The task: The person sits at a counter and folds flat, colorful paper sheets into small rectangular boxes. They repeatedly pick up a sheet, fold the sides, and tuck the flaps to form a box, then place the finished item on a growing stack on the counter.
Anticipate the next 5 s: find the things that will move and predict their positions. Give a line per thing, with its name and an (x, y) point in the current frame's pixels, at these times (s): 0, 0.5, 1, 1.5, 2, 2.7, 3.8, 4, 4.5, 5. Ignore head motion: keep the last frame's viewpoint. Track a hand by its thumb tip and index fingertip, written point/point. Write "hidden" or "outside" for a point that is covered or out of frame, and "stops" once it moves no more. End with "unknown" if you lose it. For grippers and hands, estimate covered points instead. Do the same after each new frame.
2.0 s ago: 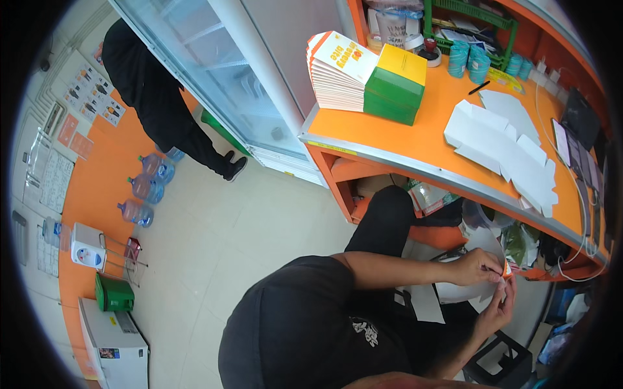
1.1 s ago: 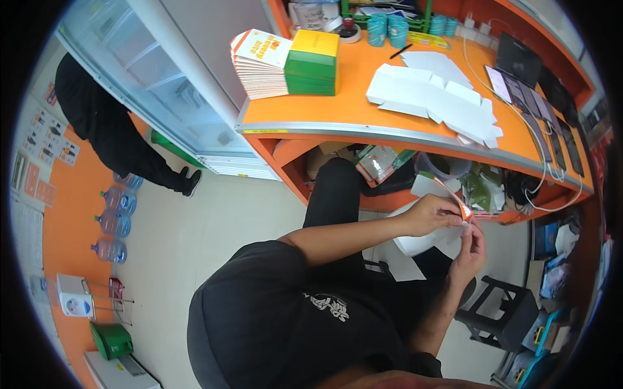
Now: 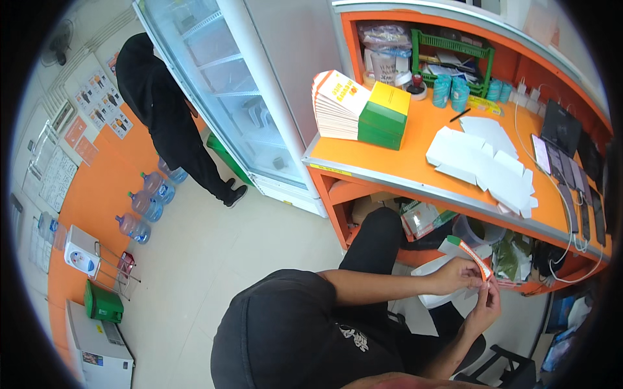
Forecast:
colorful printed paper box: (456, 269) (462, 275) (470, 256) (446, 265) (443, 271) (448, 267) (435, 297) (426, 296) (436, 293) (434, 302)
left hand: (479, 285)/(484, 280) (483, 285)/(491, 277) (493, 270)/(500, 261) (463, 274)/(466, 267) (459, 270)/(461, 266) (459, 261)/(464, 251) (445, 283)/(438, 278) (441, 274)/(434, 269) (445, 278)/(446, 274) (436, 286)/(439, 284)
right hand: (485, 284)/(484, 280) (491, 287)/(489, 285) (500, 270)/(497, 266) (472, 280)/(472, 273) (462, 284)/(463, 278) (460, 281)/(466, 273) (450, 305)/(454, 300) (443, 294)/(445, 291) (456, 286)/(461, 284) (448, 297)/(454, 293)

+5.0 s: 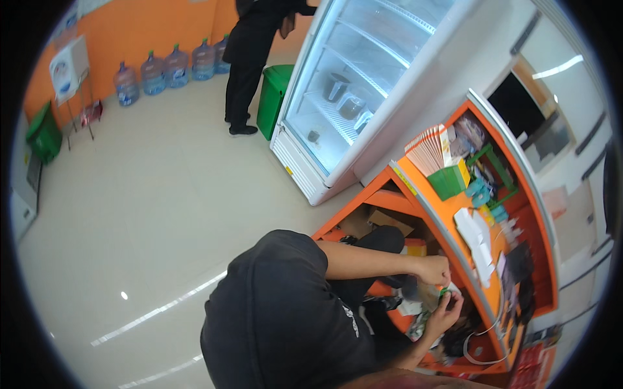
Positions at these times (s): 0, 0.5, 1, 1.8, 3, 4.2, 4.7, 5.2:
colorful printed paper box: (435, 297) (417, 296) (412, 290) (398, 281) (415, 304) (443, 144) (431, 146) (429, 149)
left hand: (444, 284)/(442, 286) (426, 286)/(421, 288) (425, 278)/(422, 278) (411, 263)/(409, 261) (450, 275)/(436, 280) (441, 112)/(435, 110) (433, 144)/(434, 138) (427, 156)/(427, 146)
right hand: (448, 294)/(449, 295) (424, 294)/(422, 294) (427, 288)/(425, 288) (402, 267)/(398, 263) (426, 323)/(410, 305) (452, 157)/(463, 144) (431, 150)/(445, 142) (438, 148)/(449, 144)

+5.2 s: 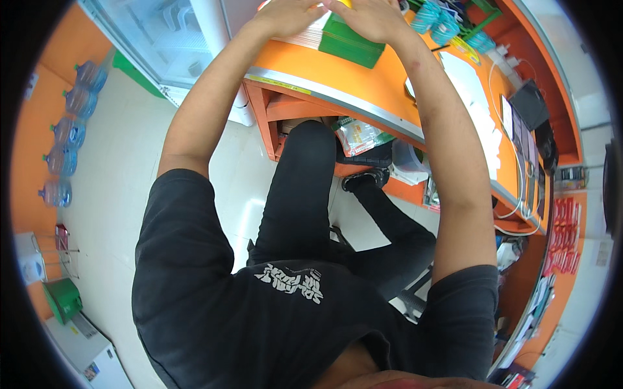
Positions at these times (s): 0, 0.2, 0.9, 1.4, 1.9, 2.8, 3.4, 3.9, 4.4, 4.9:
colorful printed paper box: (327, 6) (319, 6) (325, 3) (366, 1) stops
colorful printed paper box: (470, 109) (470, 109) (454, 113) (453, 113) (458, 108) (455, 104) (451, 100) (495, 254) (422, 241) (431, 216)
left hand: (326, 19)/(321, 2) (310, 11)/outside (309, 6)/outside (440, 109)/(447, 86) (434, 92)/(425, 88) (419, 96)/(409, 92) (434, 37)/(424, 35) (495, 200)/(499, 183) (427, 182)/(420, 184) (417, 181)/(416, 180)
right hand: (330, 4)/outside (320, 3)/outside (443, 137)/(453, 115) (446, 103)/(445, 104) (474, 151)/(477, 141) (464, 123)/(470, 118) (401, 105)/(407, 100) (487, 228)/(500, 224) (434, 215)/(439, 213) (430, 199)/(435, 199)

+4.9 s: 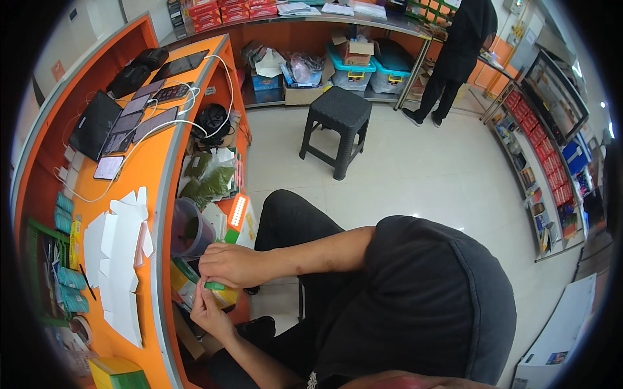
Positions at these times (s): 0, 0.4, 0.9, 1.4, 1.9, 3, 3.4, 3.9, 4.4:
colorful printed paper box: (229, 258) (236, 267) (222, 270) (207, 268) (208, 270) (205, 281) (192, 269) (208, 264) (224, 279)
left hand: (203, 286)/(204, 279) (211, 288)/(212, 279) (206, 282)/(207, 272) (211, 270)/(208, 267) (217, 270)/(213, 263) (212, 269)/(207, 260) (205, 269)/(200, 262) (243, 262)/(227, 256) (223, 261)/(219, 253)
right hand: (210, 281)/(208, 276) (218, 282)/(213, 273) (229, 282)/(221, 253) (221, 256)/(217, 253) (215, 264)/(212, 262) (217, 260)/(213, 256) (219, 273)/(209, 266) (223, 250)/(223, 247) (220, 255)/(220, 252)

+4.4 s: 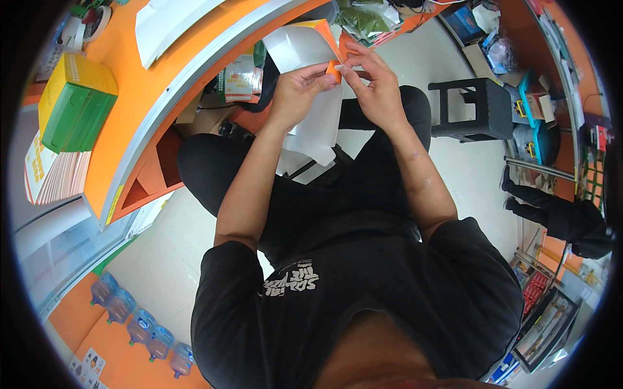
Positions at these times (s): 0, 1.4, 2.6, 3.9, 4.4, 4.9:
colorful printed paper box: (311, 88) (340, 106) (298, 77) (301, 73) (326, 121) (333, 103)
left hand: (331, 74)/(333, 65) (309, 66)/(330, 69) (326, 72)/(327, 65) (340, 85)/(339, 80) (309, 58)/(321, 66) (327, 75)/(324, 61)
right hand: (344, 68)/(344, 66) (357, 86)/(366, 58) (346, 72)/(348, 68) (339, 81)/(340, 66) (341, 81)/(339, 67) (354, 71)/(353, 64)

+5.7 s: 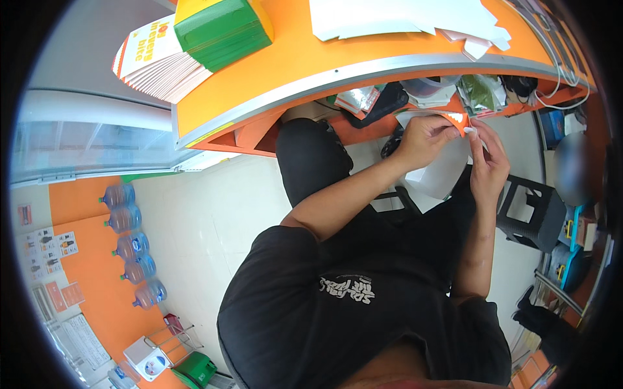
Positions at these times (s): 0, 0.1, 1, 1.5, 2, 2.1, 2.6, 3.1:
colorful printed paper box: (440, 156) (442, 156) (432, 156) (459, 177) (451, 142) (446, 141) (468, 131) (459, 133)
left hand: (457, 132)/(461, 125) (458, 133)/(462, 124) (455, 132)/(458, 125) (438, 203)/(450, 199) (446, 129)/(440, 122) (443, 121)/(436, 116) (444, 135)/(445, 124) (441, 138)/(444, 132)
right hand: (473, 135)/(472, 125) (473, 134)/(472, 125) (464, 136)/(461, 127) (470, 133)/(470, 131) (458, 141)/(454, 133) (452, 144)/(452, 138) (456, 140)/(460, 137) (447, 144)/(454, 140)

